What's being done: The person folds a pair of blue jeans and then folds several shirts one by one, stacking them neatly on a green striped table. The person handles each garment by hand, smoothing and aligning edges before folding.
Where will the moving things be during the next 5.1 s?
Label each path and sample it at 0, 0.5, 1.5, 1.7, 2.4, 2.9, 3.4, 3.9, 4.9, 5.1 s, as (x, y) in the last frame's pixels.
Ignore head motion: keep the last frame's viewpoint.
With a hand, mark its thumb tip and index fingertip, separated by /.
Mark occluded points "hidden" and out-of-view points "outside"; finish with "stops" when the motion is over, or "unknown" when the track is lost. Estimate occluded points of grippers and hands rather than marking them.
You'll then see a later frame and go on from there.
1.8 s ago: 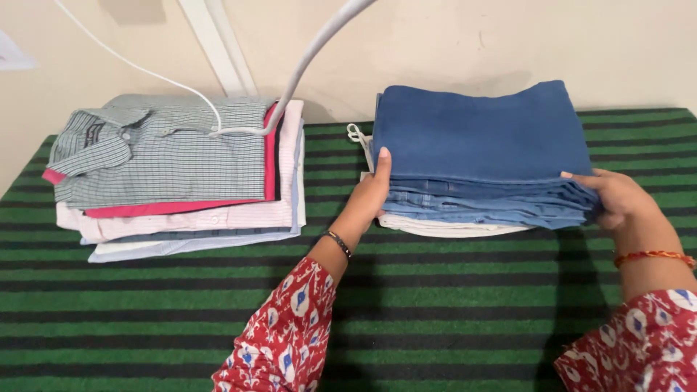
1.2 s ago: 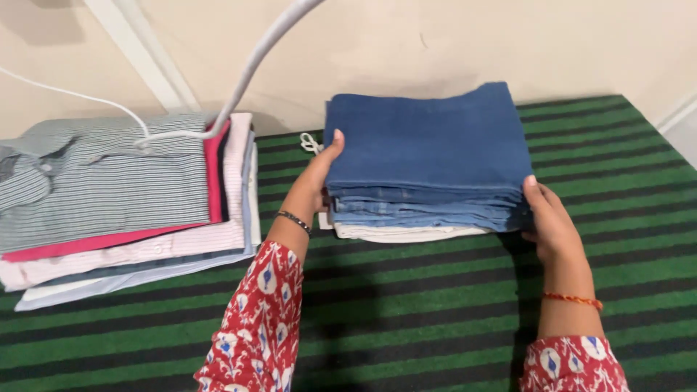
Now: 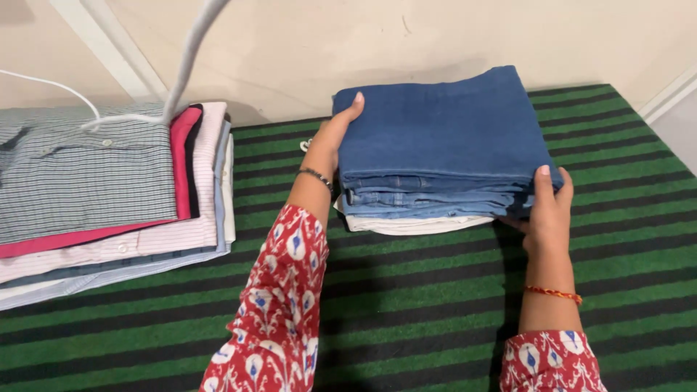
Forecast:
stack of folded blue jeans: (438, 147) (434, 149) (393, 153) (390, 154) (384, 166) stops
pink striped shirt bundle with blue shirts: (114, 248) (114, 248) (114, 248) (114, 248) (114, 248) (114, 248) (114, 248) (114, 248) (104, 258) (113, 260)
left hand: (362, 92)/(358, 110) (355, 116)/(364, 123) (316, 120)/(314, 106) (315, 123)/(313, 108) (163, 234)/(167, 216) (69, 282)/(86, 266) (62, 280)/(87, 266) (67, 278)/(83, 273) (70, 267)/(110, 271) (73, 269)/(97, 272)
right hand: (542, 167)/(557, 166) (535, 176)/(540, 168) (459, 194)/(502, 163) (456, 201)/(488, 170) (451, 212)/(493, 192) (258, 239)/(261, 217) (176, 182)/(194, 190) (197, 189)/(203, 184) (181, 179)/(187, 176) (185, 187)/(203, 186)

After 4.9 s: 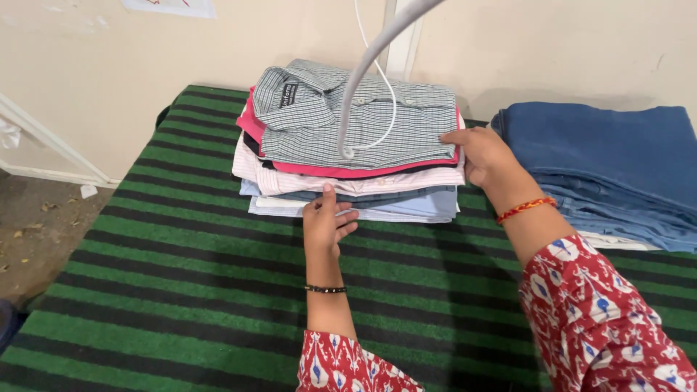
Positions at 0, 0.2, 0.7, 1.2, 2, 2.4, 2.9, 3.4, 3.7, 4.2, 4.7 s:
green checked shirt bundle with red and black shirts: (355, 120) (354, 122) (357, 122) (357, 127) (356, 127) (389, 140) (390, 146) (392, 144) (393, 149) (375, 141) (390, 137)
pink striped shirt bundle with blue shirts: (357, 185) (357, 190) (358, 187) (356, 193) (359, 193) (385, 206) (376, 217) (376, 214) (382, 214) (474, 230) (474, 230)
lavender fine-checked shirt: (370, 217) (370, 217) (370, 217) (370, 217) (361, 215) (380, 230) (381, 236) (390, 235) (392, 236) (424, 246) (424, 246)
left hand: (328, 186)/(334, 200) (322, 189)/(318, 199) (316, 192)/(314, 201) (318, 196)/(310, 201) (283, 198)/(257, 208) (261, 197)/(247, 212) (284, 191)/(277, 184) (307, 191)/(288, 186) (306, 190)/(288, 185) (386, 212)/(383, 202) (319, 181)/(346, 155)
right hand: (443, 135)/(437, 136) (439, 143)/(438, 148) (442, 142)/(440, 151) (435, 150)/(435, 157) (433, 156)/(432, 157) (465, 171)/(462, 168) (474, 163)/(492, 151) (474, 114)/(478, 101) (476, 125)/(484, 115) (464, 135)/(460, 144) (491, 137)/(482, 129)

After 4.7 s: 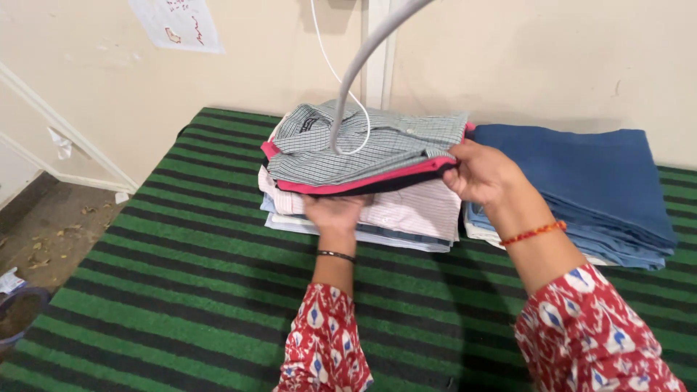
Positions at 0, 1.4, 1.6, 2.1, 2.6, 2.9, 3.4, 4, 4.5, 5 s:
green checked shirt bundle with red and black shirts: (365, 148) (430, 331) stops
pink striped shirt bundle with blue shirts: (392, 209) (392, 209) (377, 188) (371, 165) (375, 158) (367, 153) (351, 148) (340, 115) (344, 118) (334, 114)
cream polka-dot shirt: (411, 216) (411, 216) (411, 216) (411, 216) (411, 216) (411, 216) (411, 216) (411, 216) (378, 187) (371, 184)
lavender fine-checked shirt: (376, 240) (376, 240) (376, 240) (376, 240) (376, 240) (376, 240) (376, 240) (376, 240) (342, 221) (378, 202)
left hand: (306, 186)/(331, 165) (361, 255)/(345, 223) (397, 251)/(379, 206) (416, 162)/(409, 156) (435, 209)/(429, 172) (415, 185)/(424, 161) (393, 179)/(405, 154) (437, 228)/(438, 192) (434, 231)/(439, 192) (388, 191)/(396, 170)
right hand: (452, 149)/(444, 142) (449, 218)/(451, 225) (441, 196)/(448, 200) (447, 185)/(448, 198) (448, 173)/(438, 174) (468, 140)/(439, 157) (430, 136)/(422, 132) (406, 74)/(384, 62) (410, 79)/(390, 69) (420, 63)/(399, 47)

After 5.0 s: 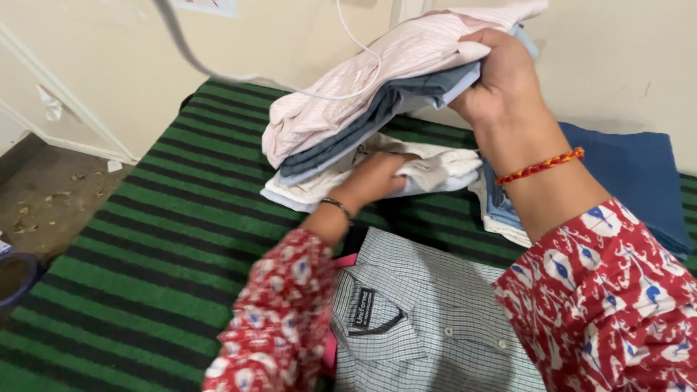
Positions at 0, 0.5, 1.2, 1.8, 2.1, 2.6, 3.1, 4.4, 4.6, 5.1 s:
pink striped shirt bundle with blue shirts: (383, 87) (356, 157) (445, 115) (392, 140) (384, 156) (391, 167) (389, 166) (387, 159) stops
cream polka-dot shirt: (387, 169) (381, 327) (399, 301) (399, 301) (399, 301) (399, 301) (399, 301) (399, 301) (391, 298) (393, 295)
lavender fine-checked shirt: (397, 189) (299, 381) outside stops
left hand: (405, 178)/(416, 156) outside/(455, 391) (296, 138)/(326, 118) (266, 114)/(301, 110) (288, 137)/(300, 145) (315, 174)/(311, 158) (314, 175)/(306, 157) outside outside outside/(444, 373)
right hand: (464, 37)/(441, 17) (438, 56)/(411, 43) (614, 70)/(596, 59) (482, 157)/(471, 152) (456, 176)/(455, 178) (466, 218)/(479, 178) (467, 209)/(479, 173) (517, 342)/(503, 332) (521, 360)/(506, 346) (508, 364)/(494, 364)

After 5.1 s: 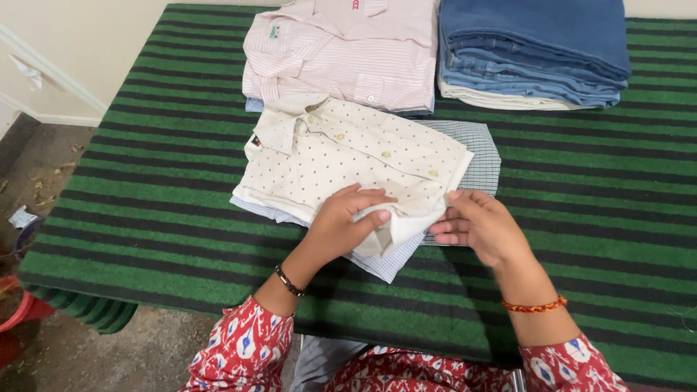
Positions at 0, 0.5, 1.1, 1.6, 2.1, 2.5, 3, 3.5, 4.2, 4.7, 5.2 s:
cream polka-dot shirt: (357, 169) (360, 176) (361, 165) (385, 140) (390, 179) (352, 93) (352, 21) (352, 42) (347, 58) stops
plain white shirt: (412, 229) (360, 183) stops
left hand: (388, 214)/(392, 204) (401, 243)/(415, 212) (440, 302)/(459, 292) (293, 149)/(331, 130) (250, 175)/(276, 151) (253, 101)/(265, 72) (275, 24)/(277, 1) (283, 40)/(285, 23) (291, 91)/(292, 72) (298, 82)/(298, 86) (336, 22)/(334, 23)
right hand: (453, 195)/(445, 202) (440, 207)/(449, 198) (421, 151)/(403, 133) (469, 101)/(446, 88) (473, 147)/(450, 121) (433, 51)/(420, 38) (424, 4)/outside (420, 32)/outside (404, 84)/(405, 55) (404, 82)/(410, 80) (374, 75)/(395, 20)

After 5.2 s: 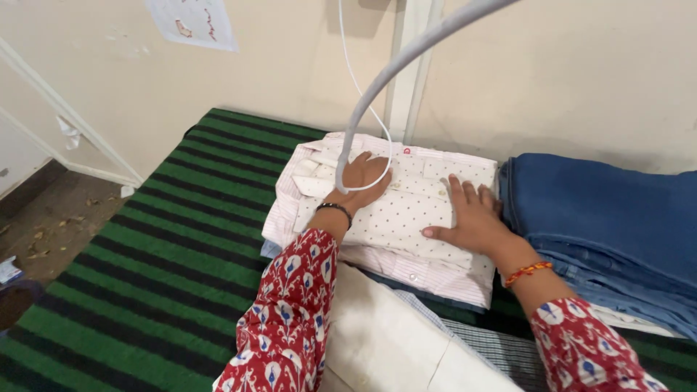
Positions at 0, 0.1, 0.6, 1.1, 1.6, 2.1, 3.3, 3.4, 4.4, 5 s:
plain white shirt: (392, 348) (392, 348) (392, 348) (392, 348) (392, 348) (375, 343) (441, 344) (468, 361) (405, 218) (396, 192)
left hand: (389, 170)/(386, 167) (388, 172)/(386, 163) (355, 249)/(361, 227) (369, 357)/(375, 318) outside outside (364, 385)/(401, 374) (311, 372)/(358, 355) (264, 222)/(279, 182) (306, 160)/(309, 139)
right hand: (424, 233)/(454, 176) (423, 232)/(453, 179) (465, 288)/(454, 254) (463, 359)/(465, 332) outside outside outside outside (547, 283)/(541, 231) (503, 223)/(497, 189)

